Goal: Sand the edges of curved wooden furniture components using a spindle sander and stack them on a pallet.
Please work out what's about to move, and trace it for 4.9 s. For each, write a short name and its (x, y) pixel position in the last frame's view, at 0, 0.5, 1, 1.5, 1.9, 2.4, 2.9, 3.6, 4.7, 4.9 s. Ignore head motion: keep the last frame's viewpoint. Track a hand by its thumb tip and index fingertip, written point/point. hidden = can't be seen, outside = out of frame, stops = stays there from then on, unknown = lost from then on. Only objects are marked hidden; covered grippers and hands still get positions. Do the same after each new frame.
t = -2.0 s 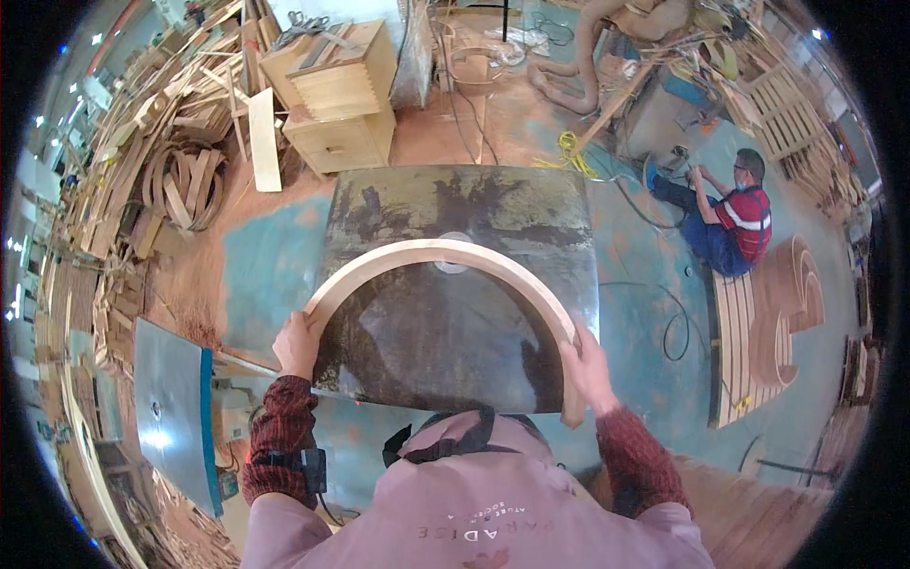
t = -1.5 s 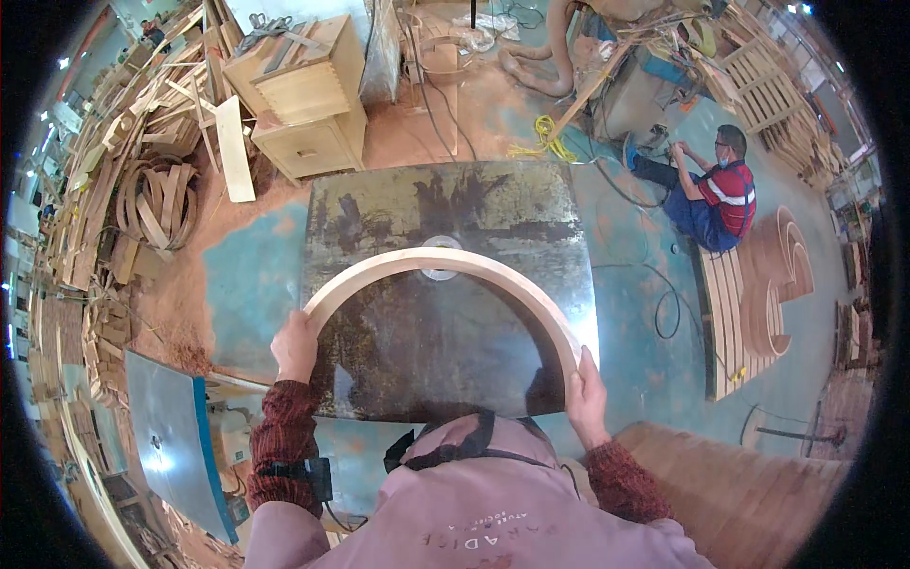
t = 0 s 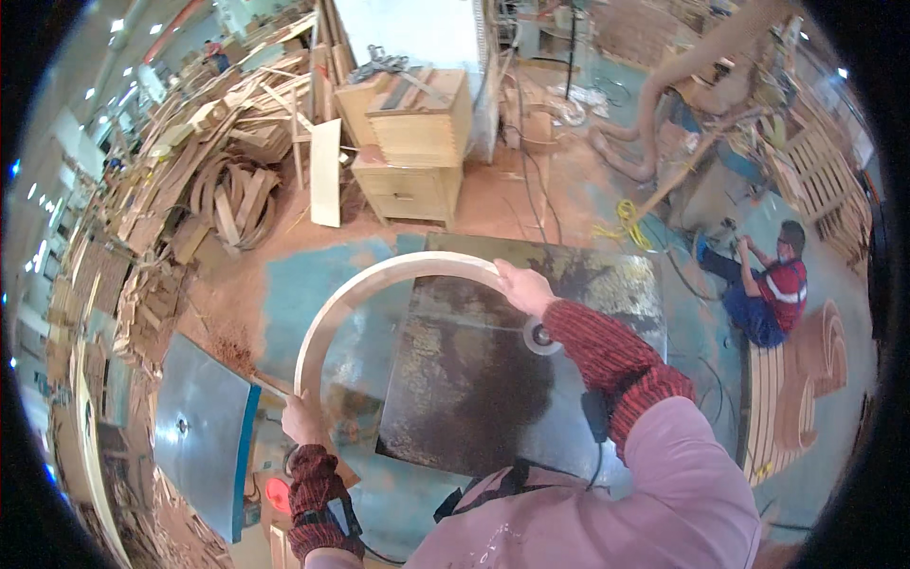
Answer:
curved wooden arc piece: (363, 282) (361, 337) (400, 305) (471, 173) (539, 211) (704, 397) (706, 384) (706, 378) (659, 371) (649, 366)
left hand: (305, 392)/(299, 405) (273, 470)/(267, 468) (301, 445)/(304, 450) (470, 342)/(483, 343) (583, 371)/(570, 360) (614, 398)/(622, 378) (615, 326)/(616, 311) (596, 313)/(596, 309) (516, 348)/(514, 338) (502, 352)/(499, 343)
right hand: (502, 280)/(500, 265) (447, 314)/(448, 334) (562, 280)/(517, 300) (502, 394)/(486, 396) (618, 419)/(597, 390) (686, 517)/(691, 496) (674, 526)/(680, 511) (670, 507)/(677, 491) (664, 487)/(665, 479) (664, 481)/(665, 473)

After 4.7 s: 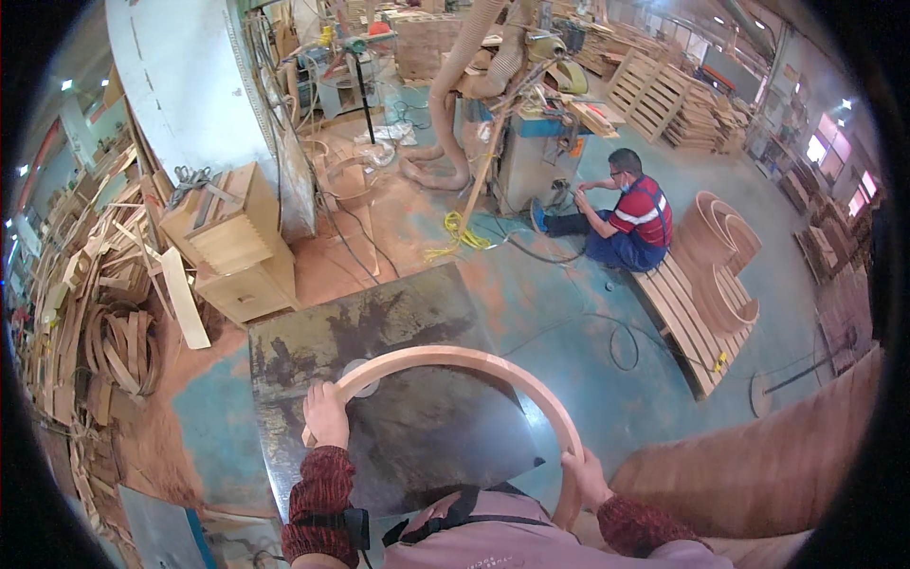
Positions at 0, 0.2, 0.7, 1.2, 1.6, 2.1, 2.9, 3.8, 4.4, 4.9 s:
curved wooden arc piece: (483, 361) (468, 362) (440, 365) (404, 370) (375, 375) (339, 383) (298, 400) (249, 412) (204, 391) (191, 440)
left hand: (339, 399)/(333, 391) (330, 407)/(322, 400) (314, 428)/(305, 422) (295, 447)/(291, 445) (284, 464)/(278, 462) (273, 482)/(266, 483) (262, 495)/(258, 496) (247, 520)/(247, 526) (229, 508)/(227, 515) outside
right hand: (563, 457)/(565, 447) (558, 453)/(560, 443) (546, 442)/(545, 434) (529, 424)/(532, 418) (501, 413)/(511, 409) (475, 406)/(489, 399) (465, 419)/(467, 399) (398, 385)/(392, 368) (302, 341)/(306, 332) (229, 381)/(245, 397)

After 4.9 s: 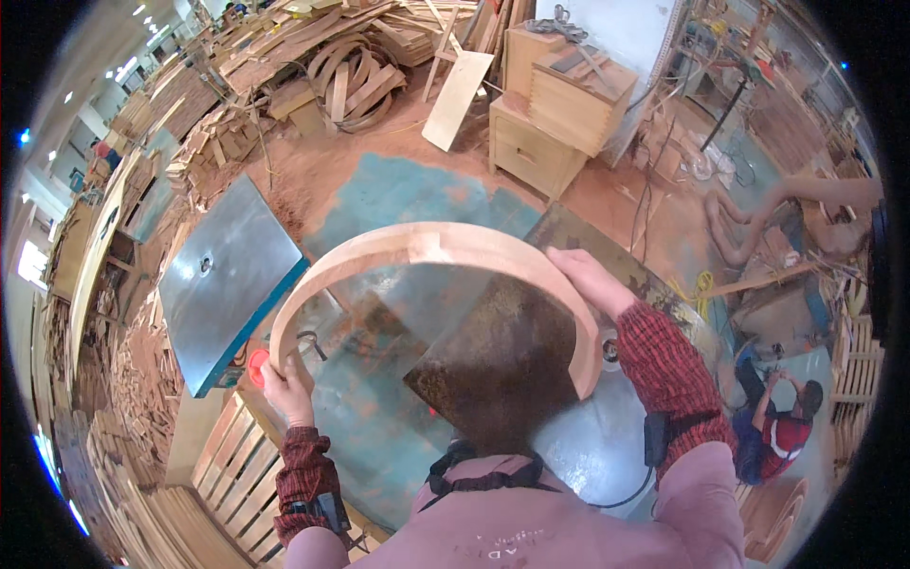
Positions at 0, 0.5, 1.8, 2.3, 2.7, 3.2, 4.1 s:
curved wooden arc piece: (427, 242) (486, 344) (733, 522) (674, 520) (691, 528) outside outside
left hand: (287, 358)/(278, 359) (313, 336)/(307, 326) (738, 527)/(732, 525) (684, 519)/(676, 519) (698, 542)/(694, 530) outside/(743, 566) (782, 534)/(776, 533)
right hand: (550, 250)/(537, 272) (569, 345)/(548, 368) (734, 525)/(726, 520) (675, 531)/(668, 524) (683, 531)/(681, 525) outside outside

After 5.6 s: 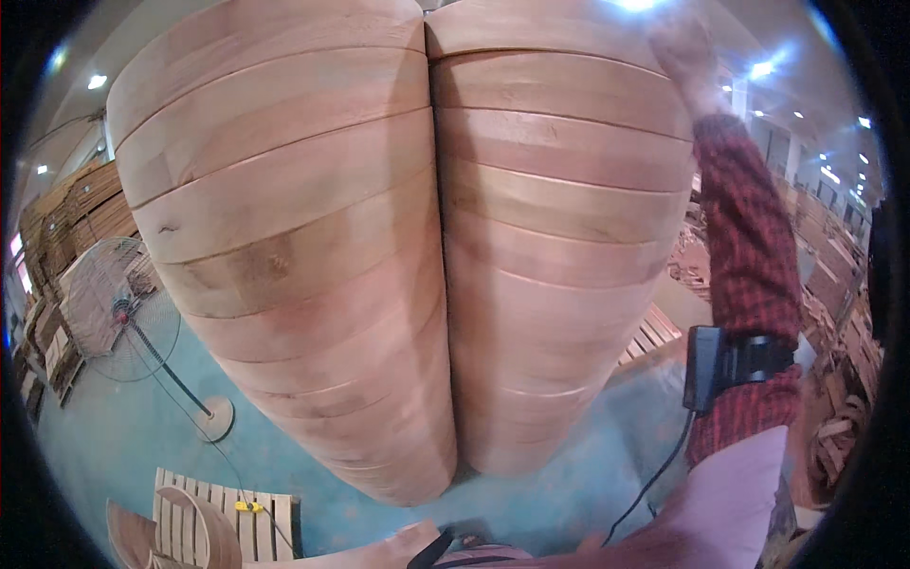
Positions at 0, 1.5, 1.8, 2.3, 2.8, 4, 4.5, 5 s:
curved wooden arc piece: (384, 552) (383, 517) (350, 533) (285, 557) outside (191, 535) (182, 530) (149, 513)
left hand: outside (312, 530)/(290, 522) (306, 541)/(286, 531) (264, 563)/(267, 553) outside outside outside unknown
right hand: outside (657, 8)/(666, 25) (661, 15)/(668, 21) (438, 498)/(441, 501) (306, 550)/(314, 565) (156, 499)/(161, 484) (142, 493)/(150, 479) (150, 486)/(153, 487)

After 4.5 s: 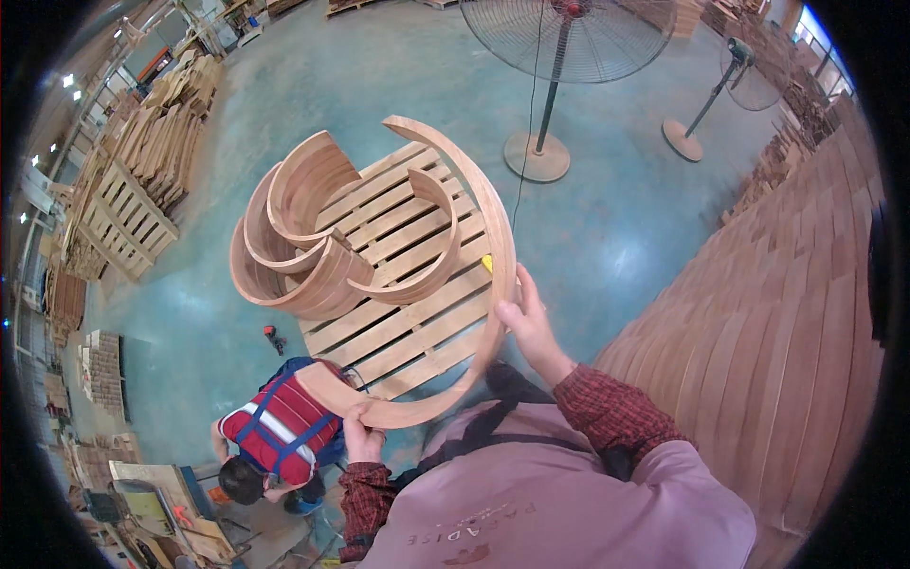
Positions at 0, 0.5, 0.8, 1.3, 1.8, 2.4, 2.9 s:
curved wooden arc piece: (483, 356) (442, 288) (436, 283) (454, 283) (449, 270) (449, 266) (453, 261)
left hand: (363, 406)/(369, 397) (298, 324)/(274, 311) (318, 314)/(303, 302) (371, 316)/(365, 326) (382, 337)/(368, 339) stops
right hand: (496, 301)/(516, 264) (479, 243)/(475, 237) (465, 250)/(463, 246) (461, 268)/(466, 273) (453, 251)/(459, 258) stops

